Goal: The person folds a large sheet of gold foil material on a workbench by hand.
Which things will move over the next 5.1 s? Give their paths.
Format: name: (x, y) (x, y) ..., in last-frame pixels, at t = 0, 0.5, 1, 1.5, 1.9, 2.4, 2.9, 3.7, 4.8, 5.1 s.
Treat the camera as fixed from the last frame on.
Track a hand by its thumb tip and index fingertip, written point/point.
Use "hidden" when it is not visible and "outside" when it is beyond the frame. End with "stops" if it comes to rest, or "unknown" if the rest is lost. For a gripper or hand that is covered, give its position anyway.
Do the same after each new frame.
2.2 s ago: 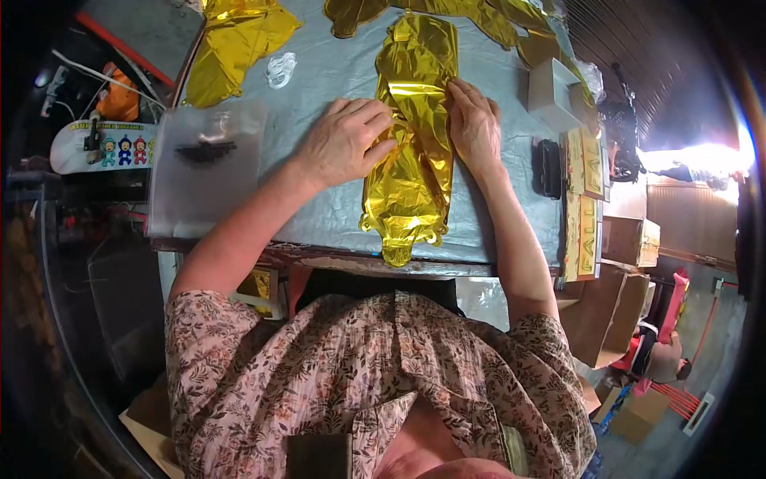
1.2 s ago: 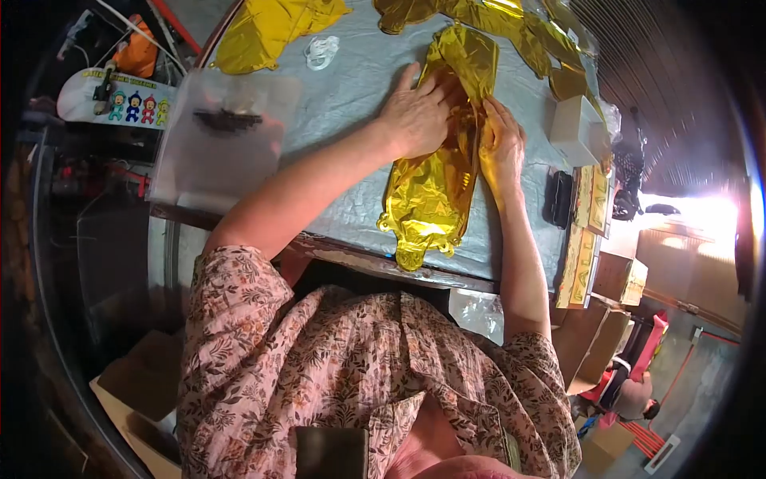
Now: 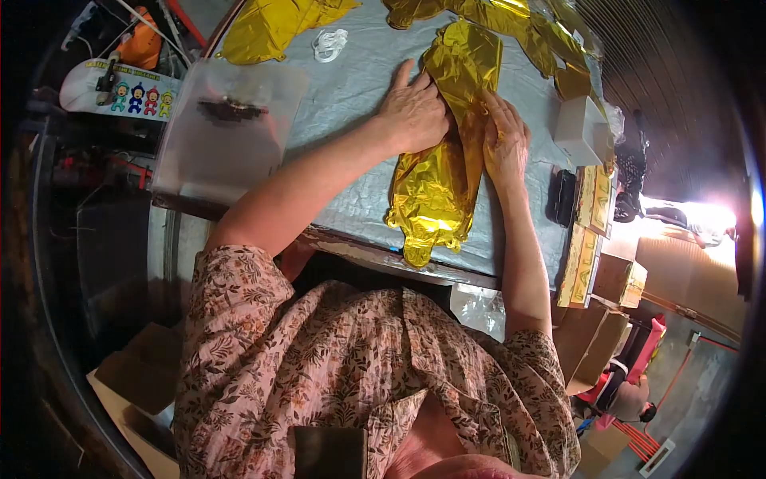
left hand: (442, 116)/(449, 95) (444, 118)/(436, 108) (429, 78)/(439, 76) (485, 82)/(495, 71) (492, 79)/(500, 75) (492, 79)/(500, 75) (501, 96)/(502, 76) (479, 113)/(485, 96) (512, 66)/(501, 62) (458, 76)/(457, 67)
right hand: (492, 123)/(487, 93) (492, 119)/(486, 96) (493, 122)/(489, 97) (488, 120)/(489, 98) (490, 122)/(490, 96) (443, 137)/(466, 106) (438, 138)/(467, 104) (434, 139)/(460, 107) (451, 127)/(481, 112) (503, 125)/(500, 120)

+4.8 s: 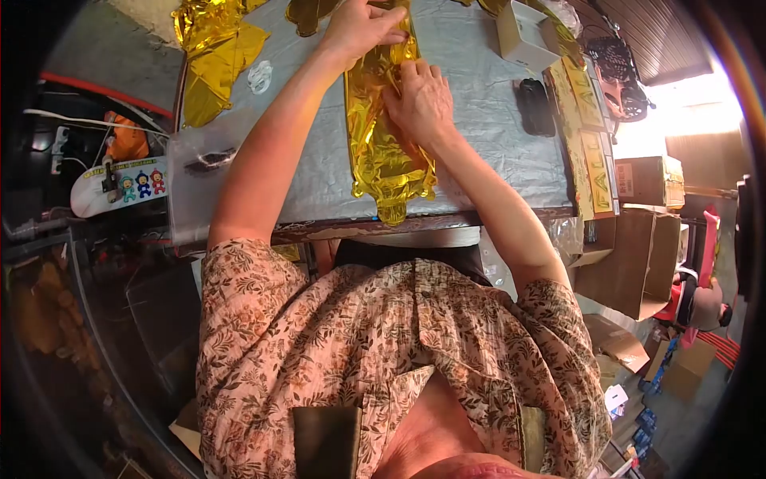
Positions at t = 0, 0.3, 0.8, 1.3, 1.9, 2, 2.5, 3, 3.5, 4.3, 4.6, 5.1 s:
gold foil balloon sheet: (385, 108) (392, 106) (396, 102) (400, 105) (398, 103) (397, 101) (398, 98) (403, 93) (404, 95) (396, 92) (391, 94) (385, 98)
left hand: (399, 12)/(394, 14) (365, 47)/(362, 40) (381, 75)/(382, 60) (381, 76)/(381, 64) (381, 75)/(382, 63) (377, 70)/(378, 58) (347, 28)/(355, 20) (345, 28)/(353, 19) (395, 96)/(375, 81) (302, 110)/(298, 103) (323, 99)/(328, 86) (353, 98)/(353, 78)
right hand: (384, 92)/(405, 66) (430, 66)/(430, 63) (410, 67)/(412, 45) (396, 50)/(414, 33) (408, 61)/(416, 37) (391, 75)/(397, 46) (388, 76)/(394, 51) (383, 86)/(384, 57) (411, 84)/(413, 57) (412, 90)/(415, 65) (412, 90)/(414, 63) (404, 101)/(405, 73)

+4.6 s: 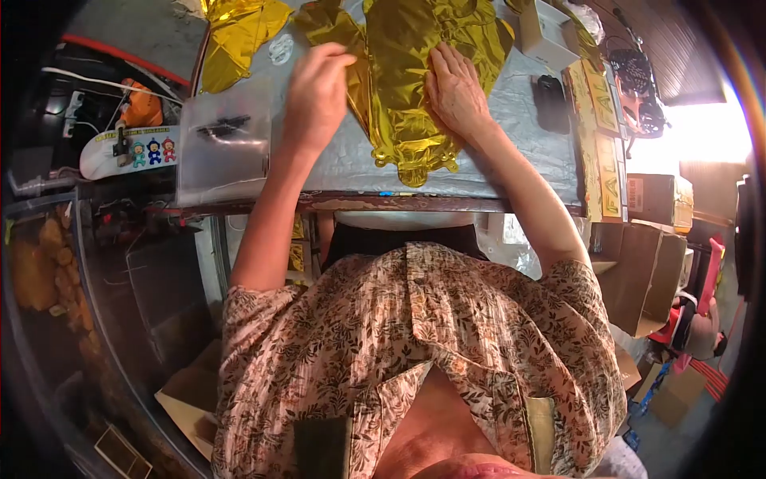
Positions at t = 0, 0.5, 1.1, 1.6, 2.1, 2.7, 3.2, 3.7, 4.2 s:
gold foil balloon sheet: (409, 74) (403, 78) (398, 85) (405, 106) stops
left hand: (342, 71)/(349, 59) (372, 75)/(373, 55) (371, 77)/(370, 58) (368, 78)/(367, 60) (369, 79)/(368, 60) (372, 78)/(370, 61) (374, 82)/(371, 53) (347, 66)/(353, 37) (348, 68)/(357, 43)
right hand: (431, 73)/(435, 47) (422, 83)/(425, 56) (425, 87)/(429, 60) (428, 87)/(431, 64) (428, 83)/(429, 61) (428, 84)/(429, 69) (429, 78)/(434, 48) (377, 121)/(360, 85) (383, 128)/(366, 91)

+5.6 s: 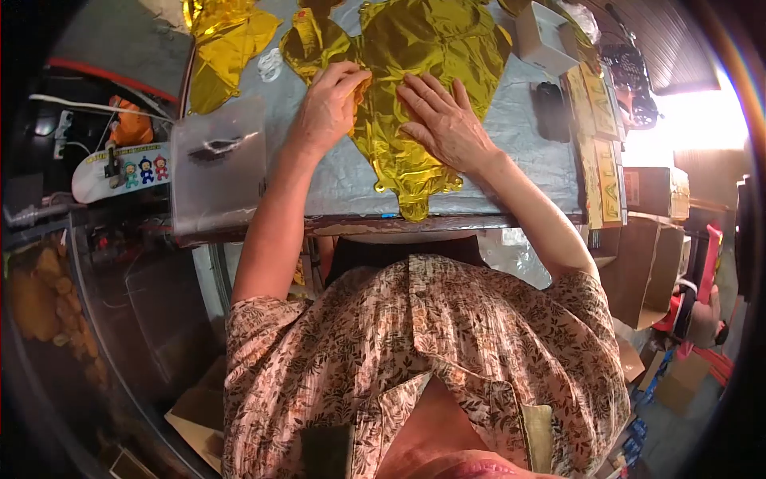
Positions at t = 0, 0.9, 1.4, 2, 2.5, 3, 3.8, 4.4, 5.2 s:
gold foil balloon sheet: (409, 91) (427, 93) (423, 101) (411, 95) (403, 93) (404, 94) stops
left hand: (352, 89)/(369, 73) (430, 54)/(430, 38) (426, 56)/(427, 41) (426, 57)/(425, 41) (348, 43)/(329, 47) (336, 68)/(297, 68) (356, 75)/(364, 61) stops
right hand: (405, 128)/(404, 87) (443, 88)/(456, 57) (470, 81)/(491, 60) (428, 101)/(424, 84) stops

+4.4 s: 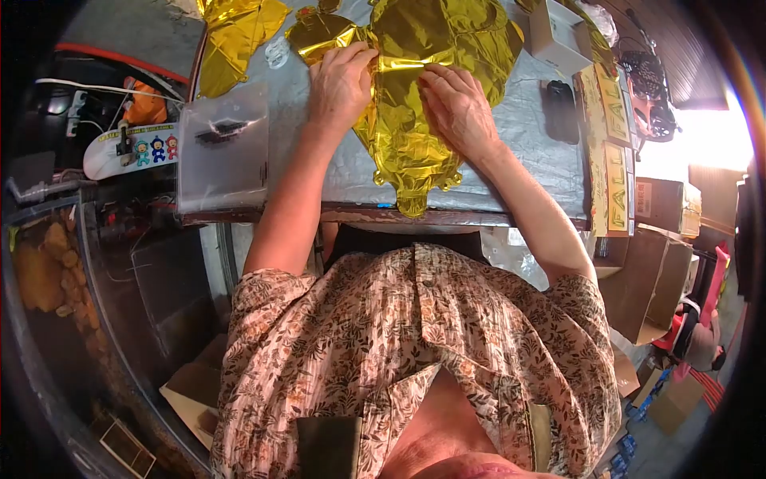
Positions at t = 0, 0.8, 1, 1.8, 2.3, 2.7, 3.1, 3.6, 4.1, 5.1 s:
gold foil balloon sheet: (409, 89) (408, 90) (407, 90) (407, 91) (409, 89) (407, 92) (405, 92) (405, 92) (422, 89) (428, 94)
left hand: (365, 66)/(372, 50) (364, 64)/(371, 49) (363, 61)/(368, 46) (363, 62)/(370, 46) (365, 62)/(372, 49) (364, 63)/(373, 49) (350, 55)/(352, 40) (326, 49)/(285, 39) (399, 34)/(374, 19) (407, 65)/(403, 34)

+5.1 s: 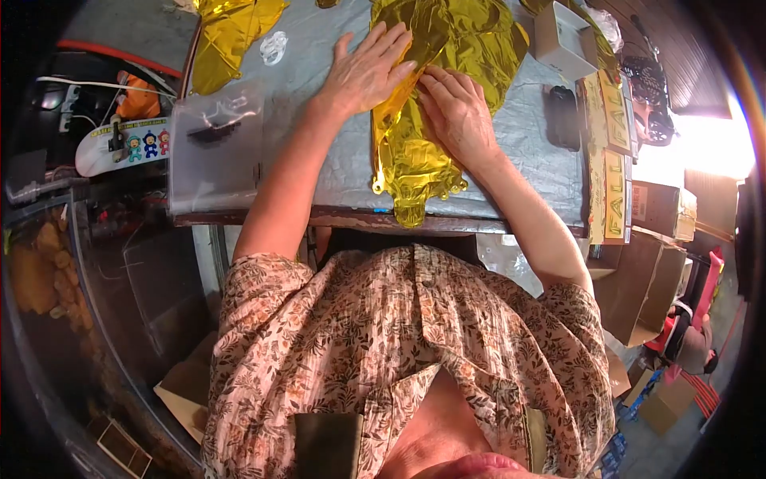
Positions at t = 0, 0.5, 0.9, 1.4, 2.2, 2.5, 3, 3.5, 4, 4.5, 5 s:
left hand: (408, 64)/(404, 32) (409, 67)/(405, 33) (408, 63)/(403, 30) (410, 40)/(412, 25) (441, 38)/(443, 24) (437, 40)/(436, 24) (438, 49)/(438, 21) stops
right hand: (426, 97)/(424, 75) (410, 117)/(399, 96) (408, 123)/(400, 104) (409, 126)/(402, 104) (412, 126)/(403, 105) (413, 126)/(402, 103) (465, 55)/(469, 48) (486, 2)/(507, 3) outside (471, 27)/(449, 14) (465, 38)/(449, 24)

